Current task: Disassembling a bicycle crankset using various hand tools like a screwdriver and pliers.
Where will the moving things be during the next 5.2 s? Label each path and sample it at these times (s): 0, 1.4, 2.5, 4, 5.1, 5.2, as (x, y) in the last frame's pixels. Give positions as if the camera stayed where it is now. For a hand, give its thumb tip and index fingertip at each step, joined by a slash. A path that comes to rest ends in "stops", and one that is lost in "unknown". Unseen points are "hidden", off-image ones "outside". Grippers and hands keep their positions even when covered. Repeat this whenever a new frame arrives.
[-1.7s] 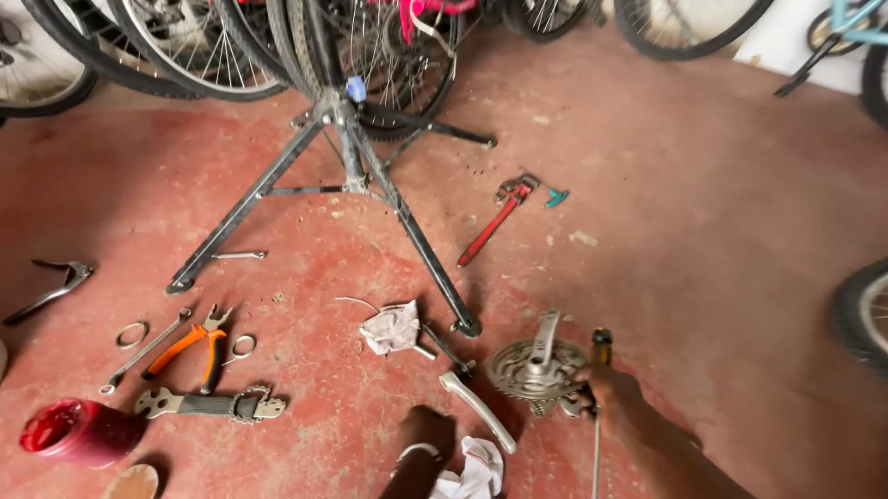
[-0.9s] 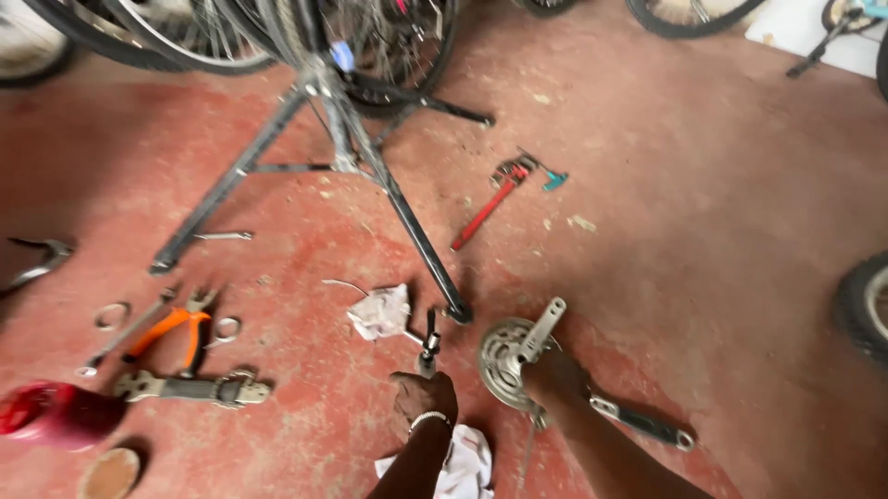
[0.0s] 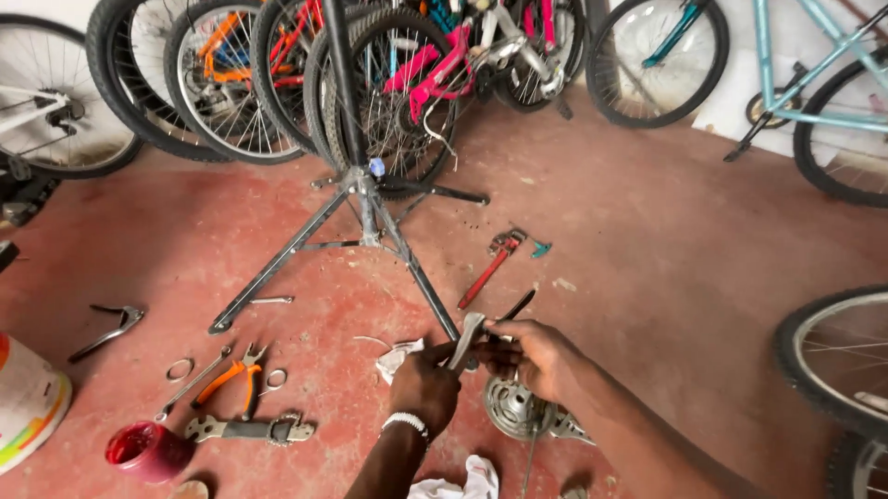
silver crank arm: (465, 342) (482, 320) (485, 318) (465, 356) (482, 369) (478, 368)
black-handled crank puller: (508, 316) (536, 300) (530, 303) (489, 338) (495, 315) (499, 316)
left hand: (444, 382)/(469, 361) (491, 338)/(479, 332) (498, 332)/(490, 329) (467, 313)/(484, 328) (494, 316)/(465, 298) (494, 317)/(471, 298)
right hand: (496, 329)/(485, 337) (514, 313)/(511, 323) (554, 293)/(520, 307) (487, 313)/(480, 329) (518, 304)/(515, 301) (528, 294)/(520, 320)

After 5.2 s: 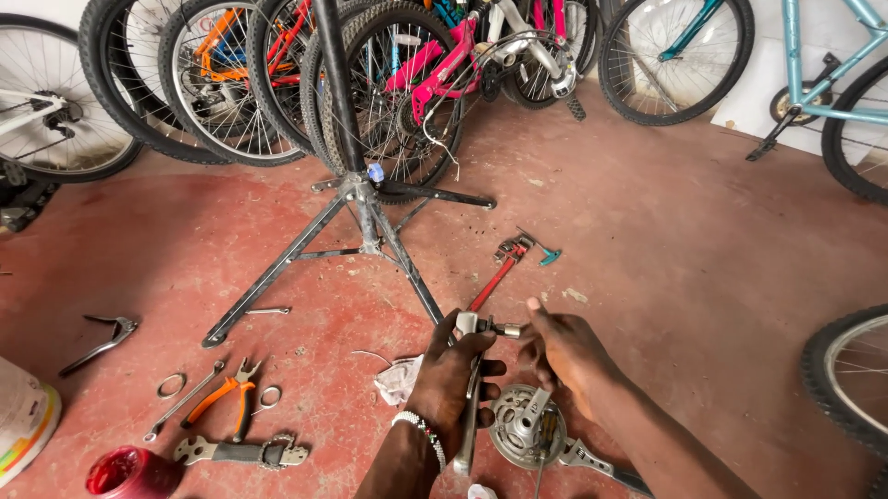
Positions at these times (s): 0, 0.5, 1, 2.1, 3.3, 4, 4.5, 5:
silver crank arm: (468, 392) (464, 403) (457, 402) (455, 356) (447, 340) stops
black-handled crank puller: (493, 330) (494, 344) (488, 346) (482, 299) (479, 298) (484, 306) (480, 302) (466, 313)
left hand: (485, 335)/(463, 310) (480, 342)/(483, 330) (481, 345)/(468, 339) (468, 294)/(442, 296) (469, 292)/(465, 309) (475, 300)/(468, 317) (473, 304)/(460, 298) (453, 306)/(458, 307)
right hand: (525, 306)/(516, 334) (511, 318)/(506, 352) (503, 319)/(501, 352) (472, 274)/(482, 291) (483, 278)/(482, 305) (488, 287)/(489, 315) (490, 285)/(489, 319) (482, 291)/(481, 317)

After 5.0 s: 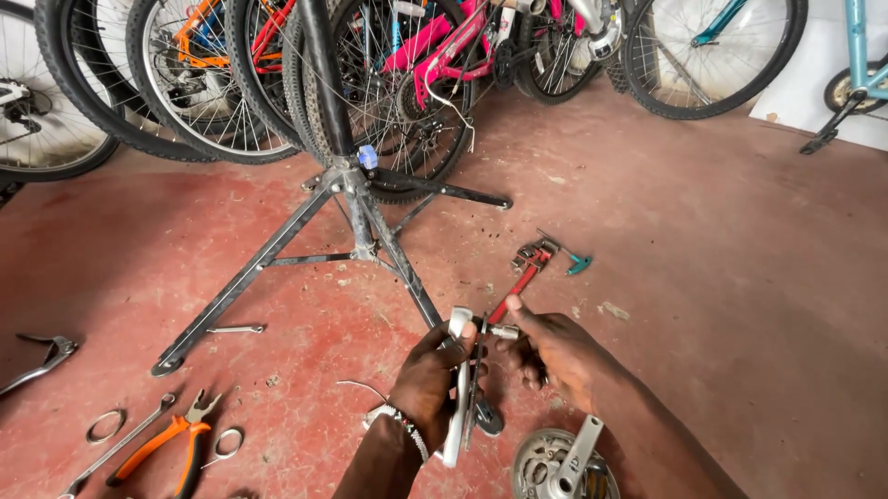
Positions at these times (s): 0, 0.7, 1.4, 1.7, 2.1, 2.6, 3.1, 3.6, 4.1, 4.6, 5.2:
silver crank arm: (459, 388) (460, 391) (466, 389) (462, 388) (468, 374) (453, 406) (444, 416) (447, 433) (440, 411) (440, 405) (475, 417)
black-handled crank puller: (486, 340) (477, 349) (469, 337) (474, 339) (481, 349) (468, 354) (491, 371) (459, 371) (452, 362) (488, 375) (477, 349)
left hand: (467, 330)/(474, 331) (462, 335)/(475, 333) (455, 336)/(463, 337) (456, 331)/(465, 341) (447, 321)/(466, 341) (423, 317)/(452, 347) (474, 328)/(478, 362) (435, 346)/(439, 374) (429, 322)/(438, 348) (480, 337)/(465, 369) (448, 344)/(439, 378)
right hand: (509, 309)/(507, 346) (502, 339)/(499, 333) (455, 382)/(449, 398) (450, 362)/(444, 388) (456, 397)/(462, 410) (471, 384)/(460, 398) (516, 338)/(498, 356) (470, 323)/(449, 341) (453, 393)/(450, 406) (509, 352)/(501, 354) (464, 372)/(461, 351)

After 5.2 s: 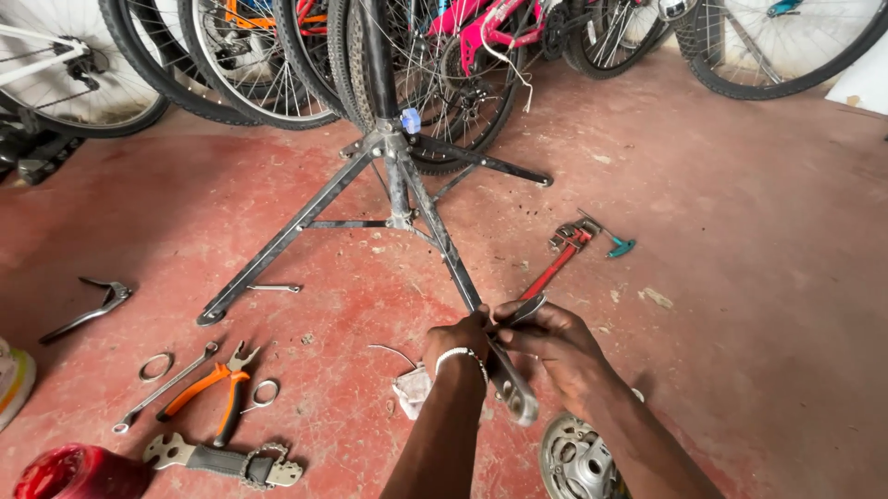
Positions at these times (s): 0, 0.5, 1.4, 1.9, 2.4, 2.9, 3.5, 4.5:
silver crank arm: (509, 383) (505, 384) (516, 415) (478, 379) (480, 396) (481, 397) (494, 417) (516, 401)
black-handled crank puller: (519, 313) (512, 363) (534, 378) (527, 328) (514, 341) (527, 386) (525, 403) (508, 350)
left hand: (485, 309)/(474, 342) (469, 308)/(452, 340) (503, 334)/(500, 358) (502, 329)/(504, 358) (498, 343)/(507, 358) (493, 337)/(500, 364) (498, 341)/(503, 335) (476, 345)/(479, 371)
right hand: (505, 336)/(502, 315) (509, 358)/(500, 342) (521, 350)/(513, 345) (523, 343)/(528, 349) (544, 313)/(504, 333) (508, 376)/(506, 366) (521, 348)/(513, 380) (499, 365)/(487, 376)

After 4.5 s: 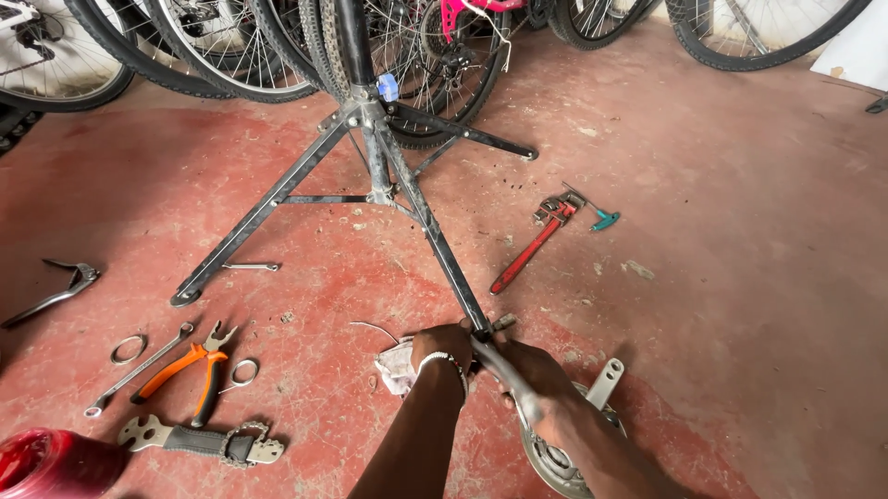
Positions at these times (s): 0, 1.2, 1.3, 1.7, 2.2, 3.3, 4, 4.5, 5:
silver crank arm: (506, 378) (487, 413) (487, 415) (509, 379) (479, 417) (386, 408) (371, 399) (435, 404) (478, 452)
black-handled crank puller: (498, 327) (533, 377) (528, 376) (519, 369) (518, 408) (433, 431) stops
small stained rag: (395, 366) (395, 366) (395, 366) (395, 366) (395, 366) (395, 366) (395, 366) (409, 363) (406, 388)
orange-handled pliers: (197, 360) (197, 360) (197, 360) (197, 360) (197, 360) (197, 360) (176, 314) (183, 309) (183, 309)
chain whip wrench with gray grip: (200, 441) (200, 441) (200, 441) (200, 441) (200, 441) (177, 433) (172, 375) (185, 367) (185, 367)
long silver ring spanner: (140, 369) (140, 369) (140, 369) (140, 369) (140, 369) (140, 369) (82, 309) (82, 285) (82, 285)
larger metal lockring: (128, 348) (128, 348) (128, 348) (128, 348) (128, 348) (128, 348) (112, 329) (124, 325) (124, 325)
smaller metal ring: (244, 371) (244, 371) (244, 371) (244, 371) (244, 371) (244, 371) (232, 315) (240, 308) (240, 308)
left hand: (466, 322)/(469, 348) (505, 348)/(505, 369) (507, 351)/(505, 368) (472, 354)/(481, 365) (473, 356)/(474, 365) (262, 450)/(258, 414) (229, 403)/(197, 370) (404, 421)/(409, 354) (431, 387)/(388, 389)
right hand: (489, 342)/(476, 354) (536, 320)/(515, 363) (523, 343)/(517, 356) (503, 348)/(490, 344) (511, 398)/(508, 391) (410, 449)/(413, 412) (397, 437)/(402, 402) (448, 400)/(448, 403) (482, 444)/(481, 441)

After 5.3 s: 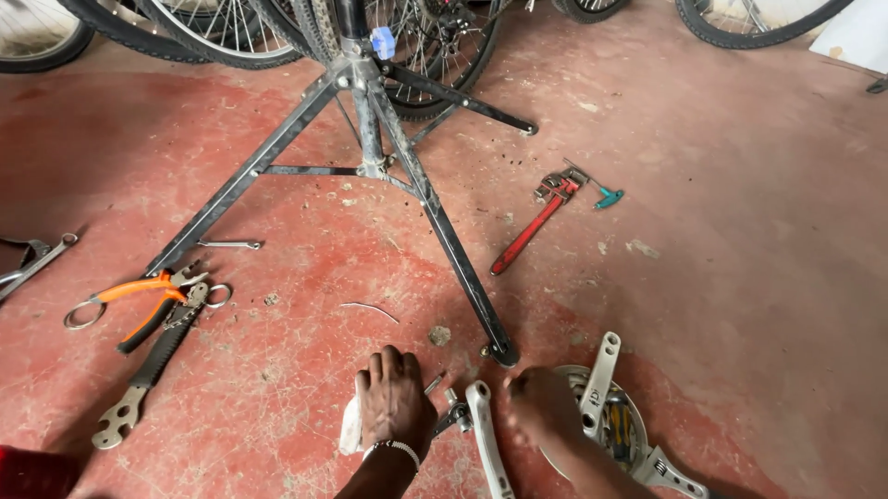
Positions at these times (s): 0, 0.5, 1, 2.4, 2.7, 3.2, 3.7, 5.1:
crankset with chainrings: (595, 419) (595, 419) (598, 418) (303, 219) (309, 245) (315, 259) (293, 287) (341, 340)
black and yellow screwdriver: (620, 441) hidden hidden hidden hidden hidden hidden (815, 154)
small stained rag: (354, 423) (374, 413) stops
left hand: (427, 383)/(406, 368) (519, 432)/(540, 386) (566, 456)/(575, 435) (76, 158)/(219, 75) (119, 224)/(207, 55) (178, 254)/(222, 113) (213, 286)/(271, 170) (353, 272)/(320, 217)
right hand: (511, 392)/(509, 407) (607, 395)/(625, 387) (649, 395)/(640, 395) unknown

